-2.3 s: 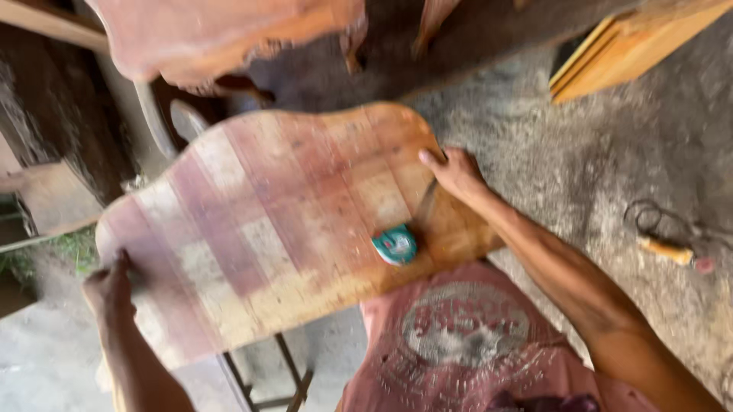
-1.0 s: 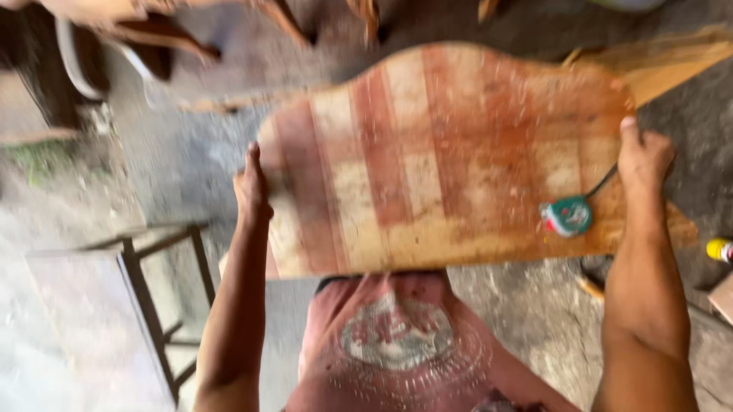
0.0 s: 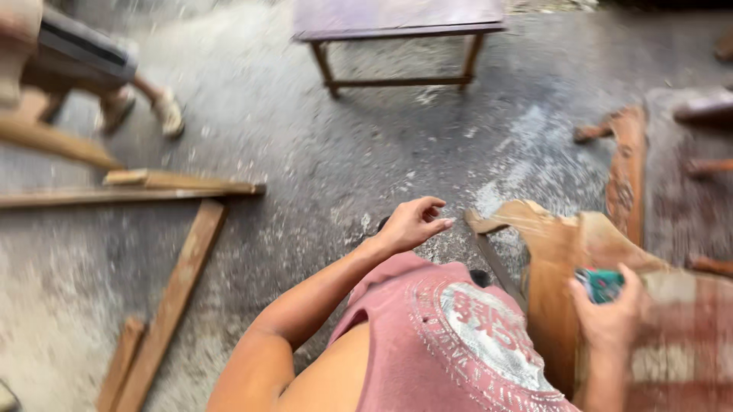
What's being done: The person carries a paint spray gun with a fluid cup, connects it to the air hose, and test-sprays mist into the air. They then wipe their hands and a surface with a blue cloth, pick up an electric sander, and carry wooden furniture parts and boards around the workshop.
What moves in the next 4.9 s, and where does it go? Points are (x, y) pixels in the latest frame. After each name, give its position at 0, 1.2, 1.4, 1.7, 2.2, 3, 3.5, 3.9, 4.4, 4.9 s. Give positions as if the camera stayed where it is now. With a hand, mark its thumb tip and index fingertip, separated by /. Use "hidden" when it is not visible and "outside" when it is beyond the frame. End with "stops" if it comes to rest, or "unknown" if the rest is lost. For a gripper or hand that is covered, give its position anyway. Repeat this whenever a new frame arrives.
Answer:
teal tape measure: (601, 285) (330, 115) (329, 72) (333, 41) (325, 74) (308, 225) (282, 266) (291, 265) (291, 265) hidden
small worn brown rectangular table: (399, 23) (399, 23) (399, 23) (399, 23) (404, 38) (338, 15) (346, 29) (352, 41) (359, 57) (397, 60)
left hand: (454, 225)/(446, 205) (327, 110)/(328, 119) (327, 68)/(327, 76) (330, 36)/(332, 43) (324, 69)/(320, 75) (307, 222)/(315, 224) (275, 264)/(286, 262) (302, 259)/(308, 261) (299, 129)/(310, 143) (363, 79)/(384, 89)
right hand: (572, 289)/(616, 278) (430, 99)/(427, 83) (439, 82)/(440, 69) (450, 56)/(456, 48) outside outside unknown

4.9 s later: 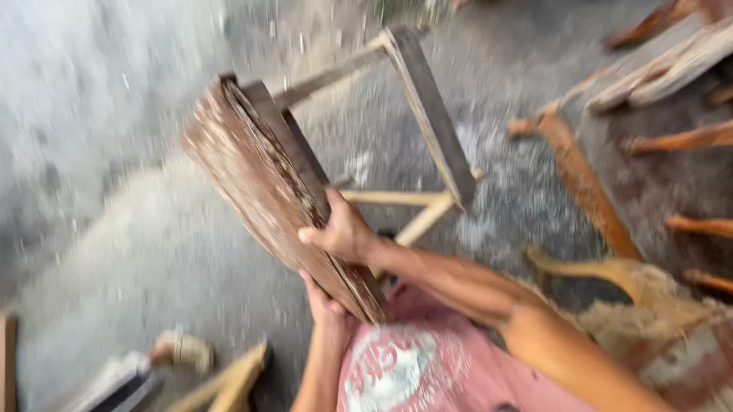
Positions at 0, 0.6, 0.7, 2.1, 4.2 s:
small worn brown rectangular table: (309, 183) outside outside outside outside
left hand: (300, 267)/(321, 250) (382, 84)/(414, 85) (398, 23)/(433, 29) outside outside
right hand: (306, 229)/(311, 193) outside outside unknown

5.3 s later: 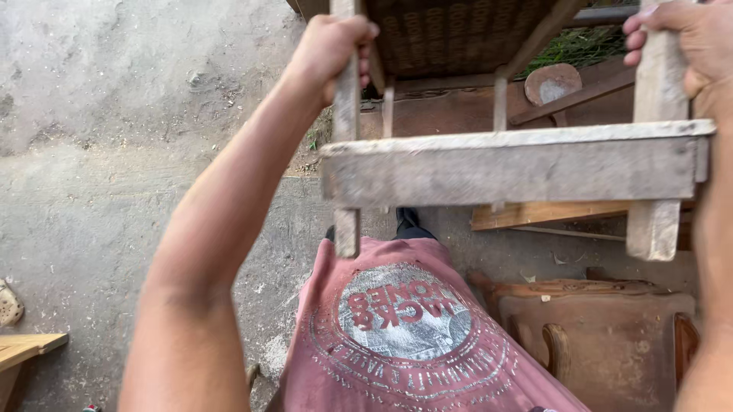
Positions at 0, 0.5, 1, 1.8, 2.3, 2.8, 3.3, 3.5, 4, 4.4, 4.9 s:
small worn brown rectangular table: (481, 80) (533, 28) (533, 28) (533, 28) (533, 28) (533, 28) (533, 28) (533, 28) (533, 28) (533, 28) hidden
left hand: (368, 33)/(367, 46) (401, 33)/(366, 3) (89, 184)/(138, 125) outside outside outside outside outside outside outside outside
right hand: (638, 22)/(635, 20) (627, 92)/(681, 30) (176, 194)/(160, 165) (1, 404)/outside outside outside outside outside outside outside outside

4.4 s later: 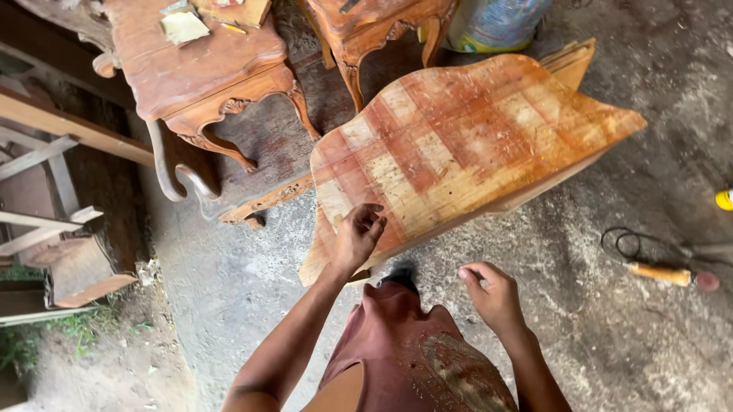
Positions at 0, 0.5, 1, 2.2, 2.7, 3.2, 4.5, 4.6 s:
steel knife blade: (349, 5) (349, 5) (368, 9) (496, 156) (500, 152) (500, 152) hidden hidden
left hand: (383, 219)/(381, 210) (382, 92)/(360, 70) (358, 51)/(354, 32) unknown
right hand: (461, 274)/(462, 268) (491, 184)/(493, 179) (488, 190)/(490, 187) (498, 183)/(505, 185) (503, 179)/(505, 183) (597, 169)/(594, 168) outside outside

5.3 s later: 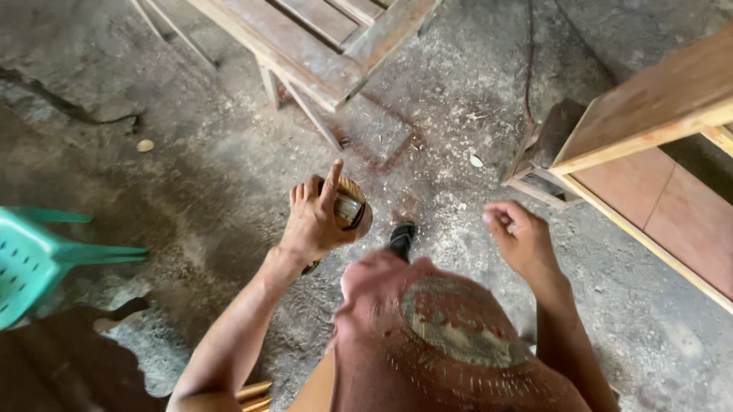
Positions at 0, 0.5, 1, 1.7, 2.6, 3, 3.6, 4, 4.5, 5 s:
brown-stained can with brush: (346, 208) (447, 48) outside outside outside outside outside outside hidden hidden
left hand: (361, 232)/(336, 161) (453, 78)/outside outside outside outside outside outside outside unknown
right hand: (486, 217)/(489, 207) (580, 112)/(576, 114) outside outside outside outside outside outside outside outside

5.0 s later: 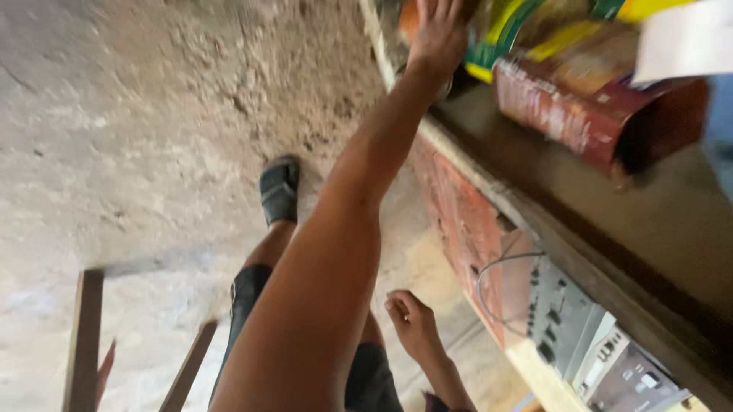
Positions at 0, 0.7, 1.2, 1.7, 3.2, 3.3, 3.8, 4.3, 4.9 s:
right hand: (387, 302)/(389, 296) outside outside outside outside outside outside outside outside

